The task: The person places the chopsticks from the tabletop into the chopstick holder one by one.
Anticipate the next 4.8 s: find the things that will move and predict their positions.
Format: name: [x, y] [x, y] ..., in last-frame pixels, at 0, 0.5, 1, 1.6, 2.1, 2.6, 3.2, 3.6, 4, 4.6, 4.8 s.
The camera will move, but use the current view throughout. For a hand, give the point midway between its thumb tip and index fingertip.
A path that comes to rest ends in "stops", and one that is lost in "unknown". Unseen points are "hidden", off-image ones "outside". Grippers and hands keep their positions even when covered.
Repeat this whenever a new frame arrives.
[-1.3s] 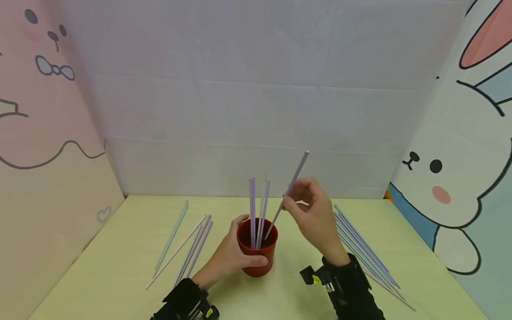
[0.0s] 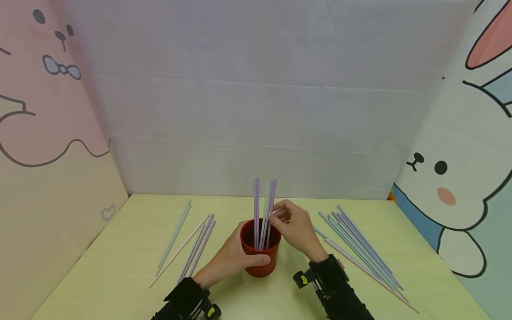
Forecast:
pink chopstick: [370, 276] [370, 276] [370, 276] [370, 276] [368, 274] [366, 273] [363, 275] [358, 276] [340, 252] [290, 188] [278, 198]
right hand: [270, 215] [265, 217] [275, 206] [319, 225] [329, 242] [338, 252] [336, 256] [330, 255] [321, 229] [298, 174] [284, 181]

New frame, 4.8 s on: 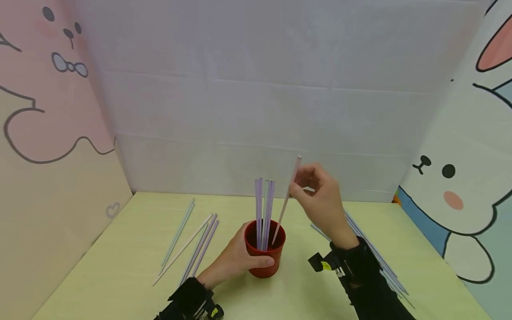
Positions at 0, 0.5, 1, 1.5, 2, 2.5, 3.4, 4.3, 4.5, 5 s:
pink chopstick: [286, 200] [279, 213] [275, 217] stops
blue chopstick: [346, 252] [346, 252] [346, 252] [346, 252] [346, 252] [346, 252] [346, 252] [343, 255] [339, 244] [320, 214]
right hand: [291, 182] [281, 199] [276, 203] [285, 204] [312, 215] [323, 222] [326, 237] [325, 241] [325, 231] [317, 198]

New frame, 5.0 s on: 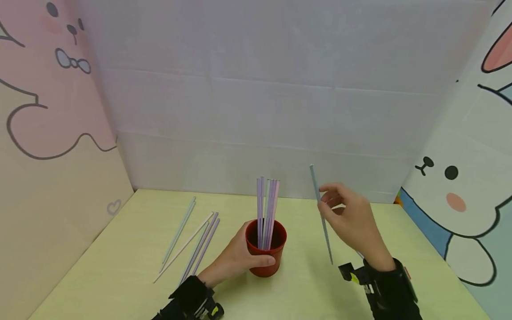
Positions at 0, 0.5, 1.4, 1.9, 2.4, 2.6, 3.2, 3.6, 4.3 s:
blue chopstick: [322, 213] [297, 189] [281, 209] [279, 213] stops
right hand: [318, 198] [301, 177] [283, 199] [280, 205] [278, 208] [286, 204] [324, 206] [330, 215] [336, 233]

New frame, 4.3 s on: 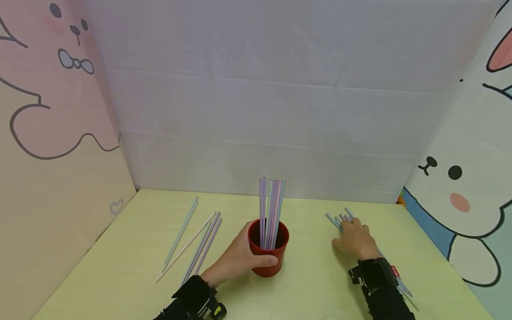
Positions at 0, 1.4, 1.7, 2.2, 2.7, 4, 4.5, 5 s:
blue chopstick: [361, 251] [334, 241] [324, 224] [321, 200] [308, 199] [281, 215] stops
right hand: [338, 233] [325, 230] [319, 213] [325, 195] [312, 194] [284, 213] [311, 200] [332, 206]

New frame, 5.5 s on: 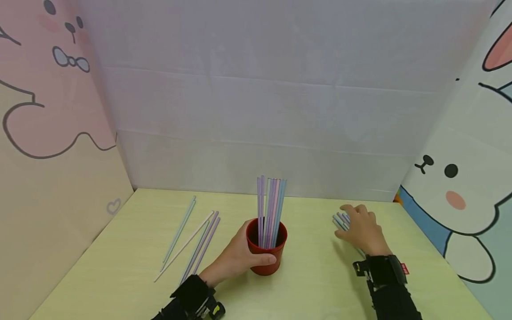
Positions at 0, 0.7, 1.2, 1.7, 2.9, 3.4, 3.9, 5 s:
pale green chopstick: [366, 258] [366, 258] [366, 258] [357, 260] [303, 198] [282, 206] [272, 213] [272, 214]
right hand: [338, 219] [338, 231] [338, 234] [335, 237] [312, 182] [286, 192] [275, 201] [316, 190]

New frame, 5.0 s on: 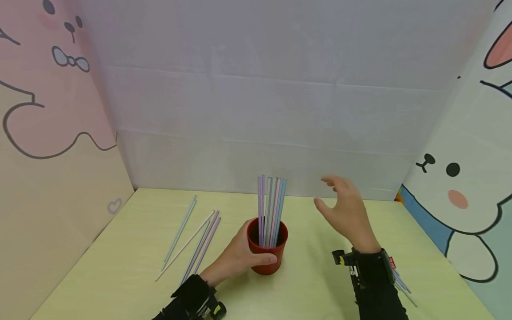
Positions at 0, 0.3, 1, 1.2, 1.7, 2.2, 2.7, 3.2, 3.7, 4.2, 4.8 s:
blue chopstick: [367, 251] [367, 251] [367, 251] [367, 251] [367, 251] [358, 254] [351, 246] [337, 217] [324, 192] [298, 204] [280, 213]
right hand: [317, 190] [329, 199] [340, 221] [341, 226] [341, 229] [334, 233] [330, 225] [328, 195] [334, 183] [305, 188] [283, 200]

